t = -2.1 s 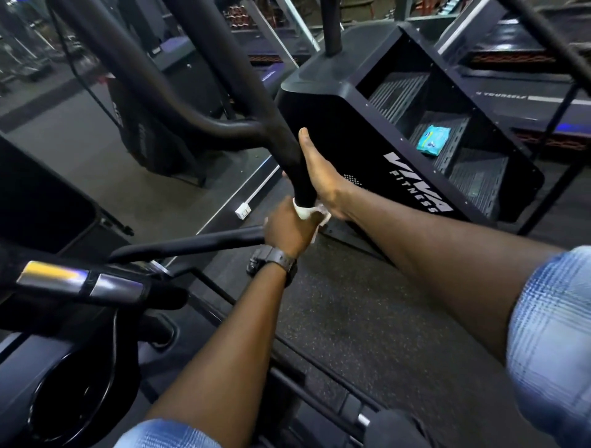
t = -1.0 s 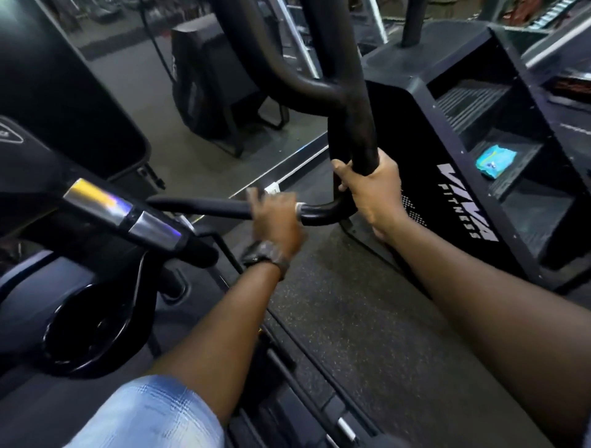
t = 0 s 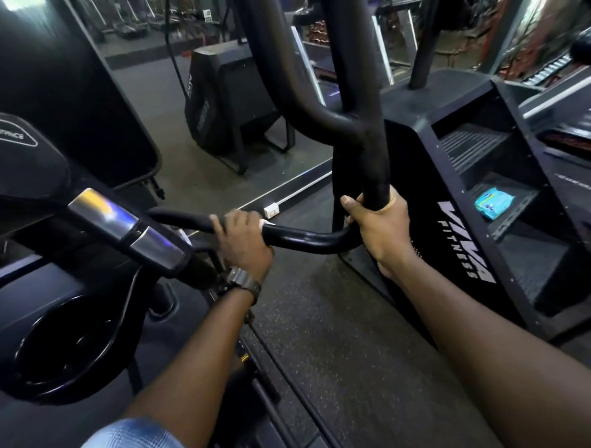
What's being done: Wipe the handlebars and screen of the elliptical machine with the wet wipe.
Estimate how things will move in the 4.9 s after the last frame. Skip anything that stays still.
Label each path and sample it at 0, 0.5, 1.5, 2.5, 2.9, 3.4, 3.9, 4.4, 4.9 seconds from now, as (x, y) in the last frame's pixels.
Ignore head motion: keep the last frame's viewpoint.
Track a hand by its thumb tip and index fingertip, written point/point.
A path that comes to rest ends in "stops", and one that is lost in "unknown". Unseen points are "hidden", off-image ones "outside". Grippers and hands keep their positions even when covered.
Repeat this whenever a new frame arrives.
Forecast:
white wet wipe: (262, 224) (375, 218) (274, 82) outside hidden outside outside outside outside
left hand: (261, 239)/(259, 224) (374, 195)/(387, 209) (256, 61)/(286, 37) outside unknown
right hand: (345, 199)/(361, 202) (409, 132)/(350, 168) outside/(353, 52) outside unknown

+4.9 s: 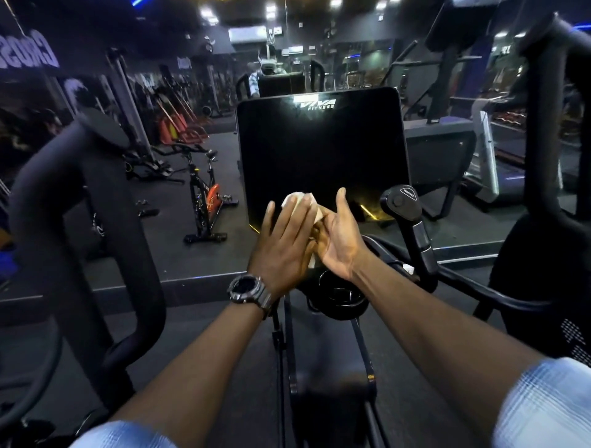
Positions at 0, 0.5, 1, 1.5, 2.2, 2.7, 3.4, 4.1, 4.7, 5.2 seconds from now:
white wet wipe: (303, 204) (303, 212) (318, 198) (302, 224) (315, 205) (298, 218) (291, 244) (281, 281) (280, 288) (282, 282)
left hand: (312, 240)/(309, 207) (311, 247)/(312, 215) (320, 225)/(319, 204) (310, 199)/(314, 221) (324, 213)/(310, 200) (311, 225)/(293, 211) (305, 264)/(305, 257) (292, 299)/(296, 295) (289, 299)/(289, 294) (292, 292)/(285, 282)
right hand: (342, 192)/(299, 205) (346, 185)/(302, 206) (346, 190)/(301, 210) (347, 198)/(310, 222) (341, 194)/(298, 216) (329, 199)/(286, 215) (321, 191)/(294, 205) (307, 213)/(289, 218) (303, 214)/(289, 216) (298, 224)/(289, 226)

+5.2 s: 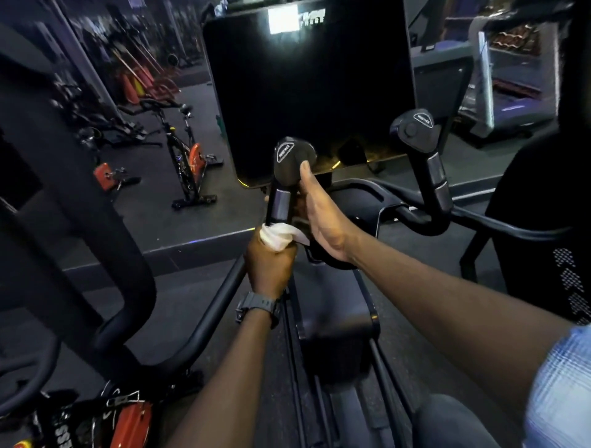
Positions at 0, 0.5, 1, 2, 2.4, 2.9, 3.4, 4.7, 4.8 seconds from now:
white wet wipe: (281, 236) (277, 253) (274, 259) (289, 242) (254, 240) (246, 236) (254, 157) (300, 217) (295, 233)
left hand: (293, 245)/(285, 235) (300, 249)/(286, 243) (293, 255)/(279, 245) (270, 239)/(281, 237) (267, 230)/(280, 232) (258, 231)/(277, 231) (266, 145)/(288, 162) (287, 236)/(296, 187) (281, 259)/(295, 211)
right hand: (293, 166)/(282, 171) (279, 207)/(263, 219) (288, 206)/(271, 219) (310, 240)/(305, 234) (306, 235)/(303, 234) (309, 235)/(306, 233) (310, 235)/(308, 235) (306, 238)/(305, 217) (308, 235)/(306, 217)

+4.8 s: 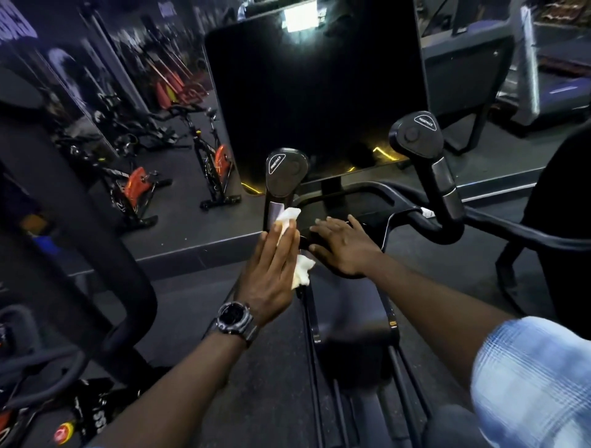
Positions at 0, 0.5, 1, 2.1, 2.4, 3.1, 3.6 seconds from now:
white wet wipe: (295, 245) (330, 225) (331, 227) (318, 219) (312, 220) (331, 221) (324, 200)
left hand: (282, 269)/(292, 223) (338, 227)/(313, 212) (314, 217)/(285, 211) (323, 223)/(304, 219) (321, 226)/(315, 220) (336, 231)/(317, 222) (331, 208)/(308, 195)
right hand: (312, 244)/(313, 225) (364, 220)/(358, 213) (363, 220)/(357, 210) (362, 220)/(355, 208) (362, 221)/(356, 209) (361, 223)/(354, 217) (360, 222)/(354, 214)

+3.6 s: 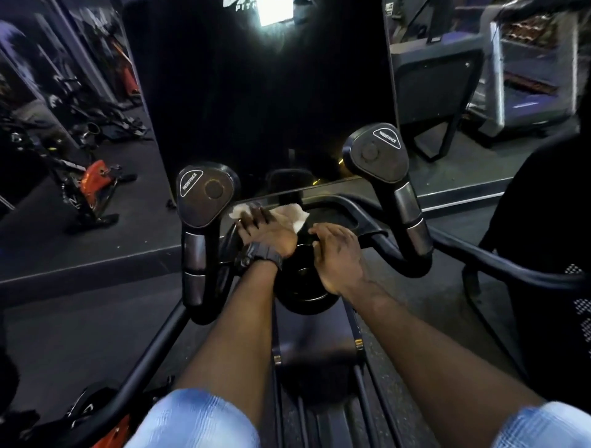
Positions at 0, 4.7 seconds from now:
white wet wipe: (280, 216) (328, 214)
left hand: (287, 226)/(262, 209) (355, 253)/(345, 211)
right hand: (318, 245)/(312, 235) (366, 205)/(369, 203)

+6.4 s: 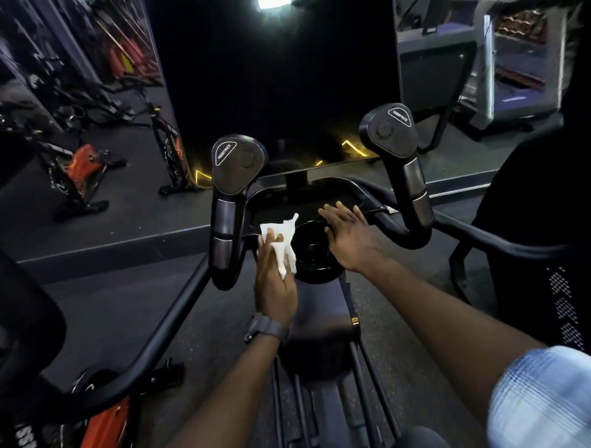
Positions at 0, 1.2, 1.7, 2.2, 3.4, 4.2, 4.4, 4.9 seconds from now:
white wet wipe: (282, 242) (326, 256) (306, 252) (322, 244) (309, 166) (362, 166) (335, 156) (332, 157)
left hand: (282, 258)/(274, 231) (330, 260)/(315, 254) (304, 254)/(290, 253) (325, 244)/(312, 214) (304, 182)/(304, 163) (357, 178)/(353, 155) (329, 162)/(323, 128) (323, 180)/(331, 160)
right hand: (329, 225)/(323, 205) (329, 223)/(322, 205) (328, 225)/(322, 204) (327, 225)/(321, 204) (339, 219)/(332, 205) (335, 232)/(330, 233) (337, 224)/(330, 205) (335, 221)/(331, 205)

